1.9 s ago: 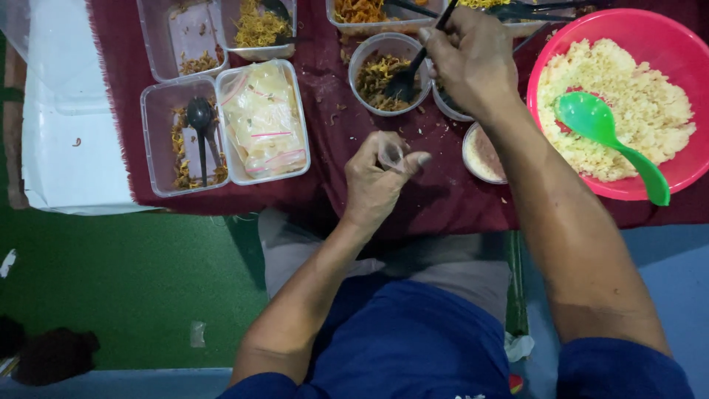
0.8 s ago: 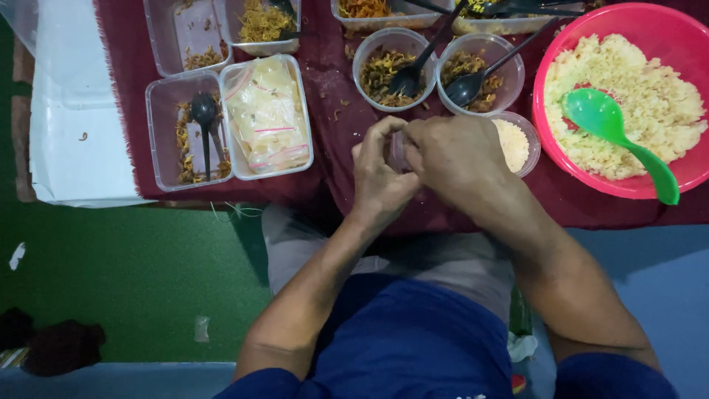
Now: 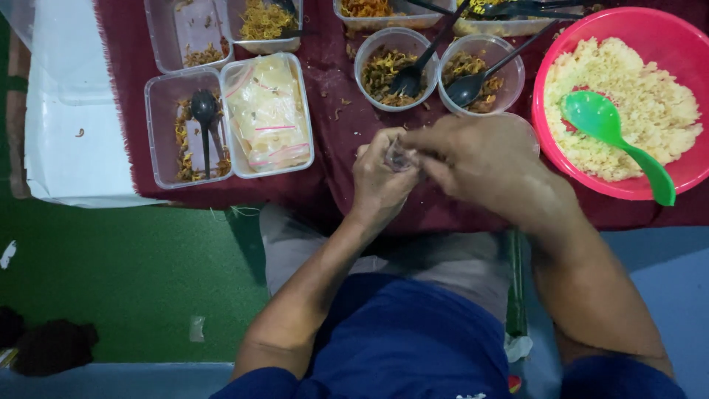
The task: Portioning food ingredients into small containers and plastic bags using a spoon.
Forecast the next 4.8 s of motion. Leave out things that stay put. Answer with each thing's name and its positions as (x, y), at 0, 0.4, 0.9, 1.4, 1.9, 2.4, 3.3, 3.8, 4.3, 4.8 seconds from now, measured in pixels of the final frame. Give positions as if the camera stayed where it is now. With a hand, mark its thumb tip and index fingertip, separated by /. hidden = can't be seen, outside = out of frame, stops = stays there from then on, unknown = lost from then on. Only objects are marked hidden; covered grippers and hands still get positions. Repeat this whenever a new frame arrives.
black plastic spork: (430, 49) (430, 49) (430, 49) (430, 49) (430, 49) (415, 47) (420, 46) (432, 43) (450, 54) (436, 103)
small clear zip bag: (399, 156) (393, 156) (391, 152) (387, 149) (388, 153) stops
left hand: (420, 165)/(409, 142) (414, 167)/(406, 140) (411, 167)/(402, 136) (410, 156)/(400, 135) (422, 149)/(399, 153) (421, 147)/(400, 153) (421, 149)/(403, 150) (420, 150)/(402, 154) (419, 149)/(400, 153) (414, 155)/(398, 148)
right hand: (419, 162)/(415, 149) (412, 163)/(416, 165) (412, 159)/(398, 160) (404, 163)/(381, 155) (459, 29)/(459, 8) (419, 7)/(425, 4) (423, 12)/(432, 35) (436, 7)/(452, 29) (462, 15)/(467, 39) (438, 80)/(438, 93)

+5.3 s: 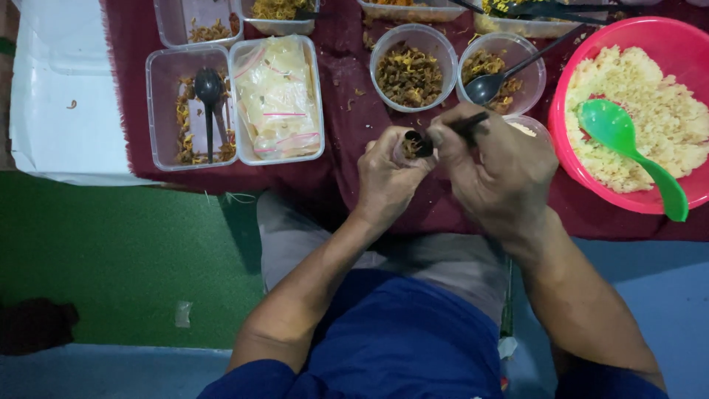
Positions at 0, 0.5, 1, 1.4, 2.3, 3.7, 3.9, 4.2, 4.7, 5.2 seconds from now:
black plastic spork: (445, 132) (444, 127) (456, 128) (512, 68) (427, 42) (445, 38) (457, 34) (463, 37) (470, 37) (473, 42)
small clear zip bag: (410, 149) (409, 148) (409, 148) (408, 148) (395, 138) stops
left hand: (435, 154)/(415, 145) (442, 158)/(420, 142) (443, 156)/(422, 150) (439, 150)/(418, 153) (423, 136)/(408, 140) (426, 139)/(411, 141) stops
right hand: (434, 128)/(439, 125) (439, 125)/(441, 120) (457, 119)/(454, 121) (516, 56)/(513, 61) (425, 31)/(426, 32) (457, 6)/(459, 22) outside/(481, 20) (482, 2)/(489, 28) (489, 5)/(495, 26) (496, 9)/(497, 29)

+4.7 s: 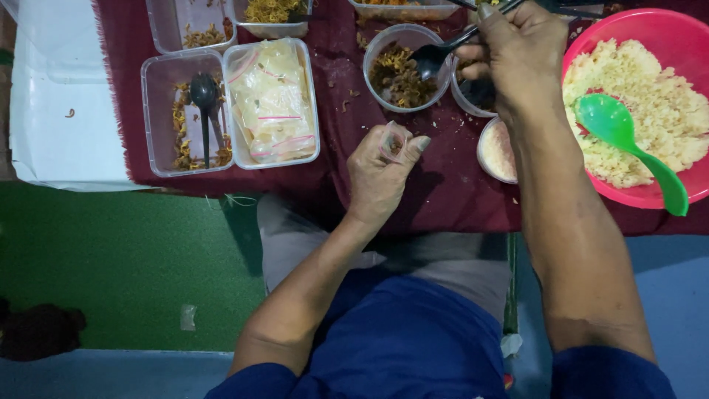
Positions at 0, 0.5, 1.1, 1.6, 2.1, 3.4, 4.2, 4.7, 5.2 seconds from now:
black plastic spork: (462, 37) (465, 41) (466, 44) (475, 45) (484, 79) (429, 120) stops
left hand: (424, 139)/(410, 148) (424, 139)/(408, 149) (423, 138)/(397, 146) (423, 138)/(399, 151) (407, 137)/(394, 143) (427, 154)/(412, 144) (416, 145)/(408, 140) (435, 161)/(413, 141) (429, 158)/(407, 150)
right hand: (480, 3)/(487, 25) (487, 7)/(489, 27) (484, 15)/(491, 35) (495, 12)/(497, 32) (496, 53)/(496, 67) (418, 109)/(433, 113) (421, 108)/(433, 105) (425, 107)/(442, 113) (420, 111)/(435, 110)

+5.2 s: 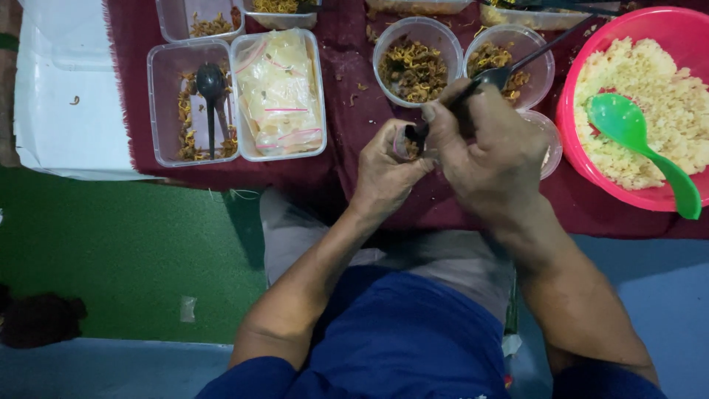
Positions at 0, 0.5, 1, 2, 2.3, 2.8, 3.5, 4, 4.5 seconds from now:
black plastic spork: (442, 113) (429, 116) (433, 116) (432, 127) (448, 122) (433, 131) (529, 56) (429, 36) (430, 43)
left hand: (437, 154)/(415, 145) (437, 156)/(417, 141) (434, 153)/(411, 150) (433, 153)/(414, 138) (432, 157)/(414, 138) (434, 154)/(415, 141) (437, 150)/(412, 149) (432, 147)/(412, 149) (428, 142)/(412, 145)
right hand: (432, 105)/(447, 104) (419, 112)/(429, 103) (423, 110)/(436, 102) (431, 115)/(439, 114) (446, 114)/(454, 113) (436, 122)/(442, 119) (539, 27)/(545, 39) (425, 28)/(437, 29) (428, 32)/(439, 34)

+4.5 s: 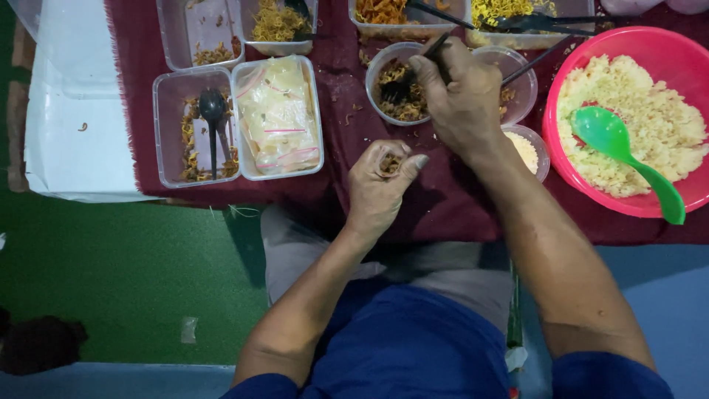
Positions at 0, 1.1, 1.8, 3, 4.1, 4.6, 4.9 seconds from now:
black plastic spork: (419, 67) (424, 65) (439, 65) (439, 110) (438, 136) stops
small clear zip bag: (389, 164) (391, 164) (393, 167) (392, 163) (399, 160) stops
left hand: (421, 158)/(406, 160) (421, 157)/(409, 163) (423, 159)/(410, 164) (426, 162)/(402, 158) (406, 174)/(405, 152) (404, 160)/(407, 153) (401, 162)/(408, 149)
right hand: (416, 57)/(426, 58) (427, 43)/(430, 58) (450, 32)/(456, 55) (442, 91)/(459, 113) (440, 128)/(446, 127) (429, 137)/(435, 132) (435, 138)/(444, 134)

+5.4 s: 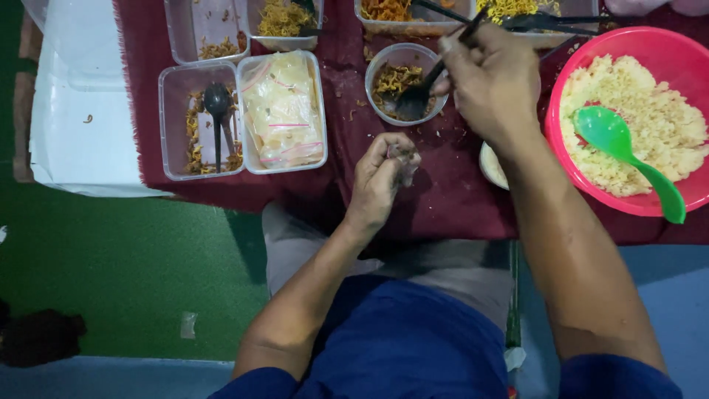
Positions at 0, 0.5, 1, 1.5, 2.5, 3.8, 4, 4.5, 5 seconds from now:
black plastic spork: (440, 67) (425, 70) stops
small clear zip bag: (403, 161) (396, 162) (396, 166) (403, 171) (426, 167) (443, 188) (443, 193) (436, 190) (436, 185)
left hand: (399, 165)/(408, 149) (399, 161)/(403, 142) (397, 159)/(403, 141) (403, 166)/(407, 137) (409, 153)/(417, 148) (440, 199)/(437, 181) (444, 211)/(437, 180) (425, 193)/(424, 165) (425, 185)/(432, 177)
right hand: (446, 41)/(444, 56) (429, 151)/(441, 145) (407, 174)/(410, 163) (418, 168)/(417, 165) (449, 163)/(445, 168) (469, 180)/(462, 178) (472, 182)/(467, 180) (464, 186)/(462, 182) (446, 190)/(446, 184)

